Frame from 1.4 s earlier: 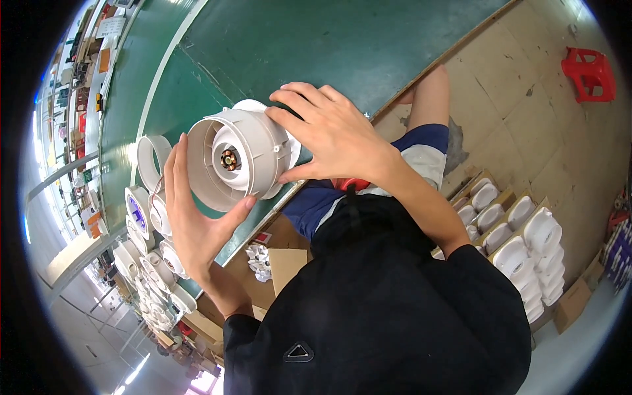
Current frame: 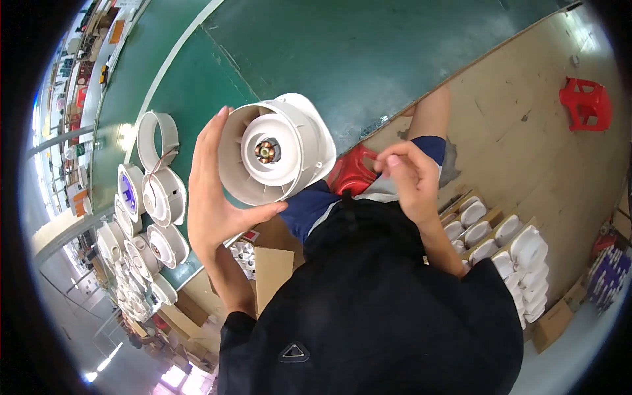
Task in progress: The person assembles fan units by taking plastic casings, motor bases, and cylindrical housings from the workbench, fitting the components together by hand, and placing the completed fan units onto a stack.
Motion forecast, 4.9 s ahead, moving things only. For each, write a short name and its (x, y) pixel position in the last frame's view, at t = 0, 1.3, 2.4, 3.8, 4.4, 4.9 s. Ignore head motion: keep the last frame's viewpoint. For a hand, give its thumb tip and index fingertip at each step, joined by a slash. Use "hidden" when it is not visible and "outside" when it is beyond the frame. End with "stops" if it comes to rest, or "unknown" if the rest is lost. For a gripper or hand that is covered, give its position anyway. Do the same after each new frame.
white assembled fan unit: (275, 150) (431, 359) hidden hidden hidden hidden
white fan motor base: (163, 197) (163, 197) (163, 197) (228, 172) (254, 146) (254, 146)
white cylindrical housing with red wire: (157, 141) (157, 141) (157, 141) (157, 141) (210, 163) (200, 201)
left hand: (288, 201)/(226, 109) (280, 67)/(281, 48) (308, 89)/(315, 78) (258, 200)/(229, 186) (225, 206)/(188, 185) (250, 255)/(141, 236)
right hand: (378, 165)/(370, 153) (408, 358)/(413, 356) (414, 325)/(410, 330) (213, 114)/(177, 115) (290, 166)/(270, 164) (263, 205)/(249, 185)

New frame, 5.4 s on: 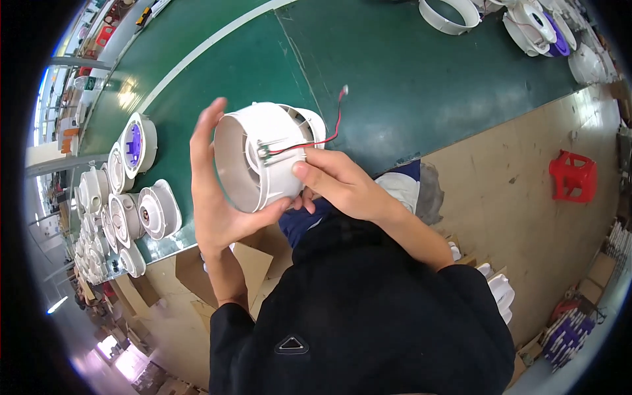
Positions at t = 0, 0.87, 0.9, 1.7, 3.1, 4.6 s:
white fan motor base: (301, 133) (301, 133) (301, 133) (259, 148) (253, 152) (247, 146)
white cylindrical housing with red wire: (259, 158) (265, 154) (266, 153) (247, 141) (246, 150) (251, 146)
left hand: (293, 201)/(214, 107) (302, 189)/(282, 107) (300, 190)/(281, 108) (263, 189)/(223, 105) (262, 184)/(208, 123) (276, 178)/(280, 130)
right hand: (299, 161)/(286, 179) (349, 156)/(346, 140) (348, 157)/(345, 137) (294, 175)/(295, 116) unknown

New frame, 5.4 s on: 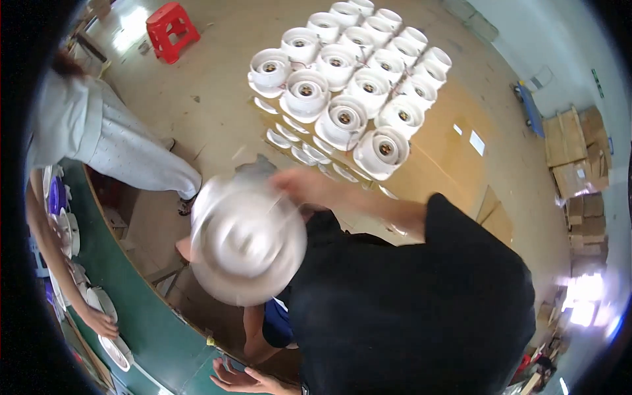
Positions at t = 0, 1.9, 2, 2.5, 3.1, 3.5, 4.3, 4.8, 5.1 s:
white fan motor base with copper coil: hidden outside outside outside (200, 382) stops
white cylindrical housing with red wire: outside outside outside outside outside outside (226, 394) (218, 382) (220, 381)
left hand: (248, 370)/(210, 377) outside (310, 394)/outside outside outside outside outside outside outside
right hand: (289, 204)/(277, 190) (220, 342)/(226, 347) (219, 342)/(224, 347) (217, 344)/(222, 349) (207, 337)/(213, 340) (209, 337)/(215, 341) (228, 377)/(202, 383) (218, 365)/(191, 366) (221, 366)/(193, 367)

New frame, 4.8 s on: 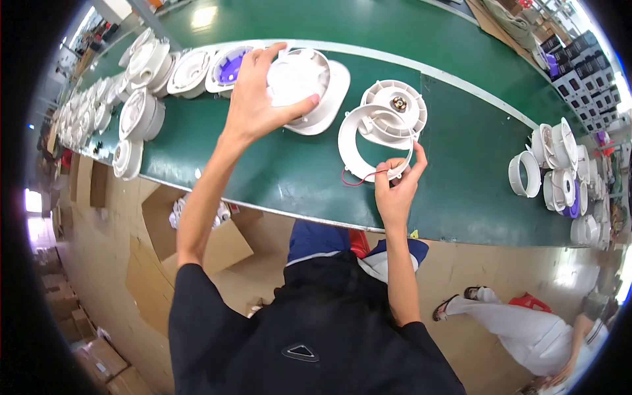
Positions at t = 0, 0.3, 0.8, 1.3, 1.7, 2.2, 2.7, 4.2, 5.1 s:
white fan motor base with copper coil: (311, 96) (299, 102) (328, 80) (328, 80) (332, 83) (316, 179) (316, 179) (316, 179) (302, 184)
white cylindrical housing with red wire: (376, 143) (373, 144) (375, 148) (369, 150) (367, 156) (321, 164) (314, 172) (304, 171) (289, 180)
white fan impeller: (294, 79) (276, 87) (256, 101) hidden hidden hidden hidden hidden hidden
left hand: (307, 95)/(281, 45) (295, 103)/(267, 55) (279, 130)/(239, 71) (188, 209)/(181, 198) (347, 85)/(344, 59) (237, 150)/(269, 122) (307, 212)/(307, 136) (307, 208)/(293, 128) (306, 207)/(267, 145)
right hand: (382, 167)/(414, 144) (378, 168)/(410, 142) (382, 173)/(410, 145) (373, 173)/(406, 147) (386, 170)/(406, 146) (344, 215)/(334, 188) (366, 216)/(359, 202) (353, 196)/(368, 177) (311, 224)/(333, 190)

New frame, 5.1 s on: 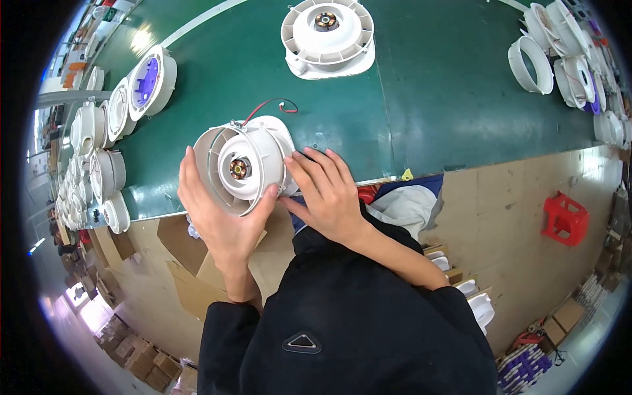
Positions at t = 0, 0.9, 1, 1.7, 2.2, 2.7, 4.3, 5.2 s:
white fan motor base with copper coil: (253, 164) (253, 166) (253, 166) (255, 168) (260, 156) (443, 182) hidden hidden
white cylindrical housing with red wire: (237, 168) (237, 170) (237, 170) (241, 171) (243, 149) (445, 172) hidden hidden
white fan motor base with copper coil: (120, 109) (120, 109) (120, 109) (120, 109) (120, 109) (120, 109) (120, 109) (139, 157)

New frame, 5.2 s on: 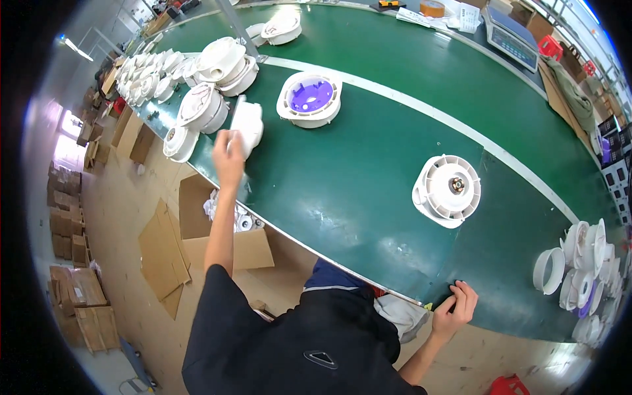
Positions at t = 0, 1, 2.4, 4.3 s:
white fan motor base with copper coil: (246, 126) (413, 161) (407, 168) (407, 168)
white fan motor base: (221, 57) (221, 57) (378, 222) (394, 227)
left hand: (250, 135)/(244, 135) (399, 147)/(405, 154) (351, 240)/(367, 207) (362, 220)/(370, 198)
right hand: (458, 297)/(455, 289) (460, 295)/(456, 288) (410, 268)/(414, 252) (417, 302)/(439, 259)

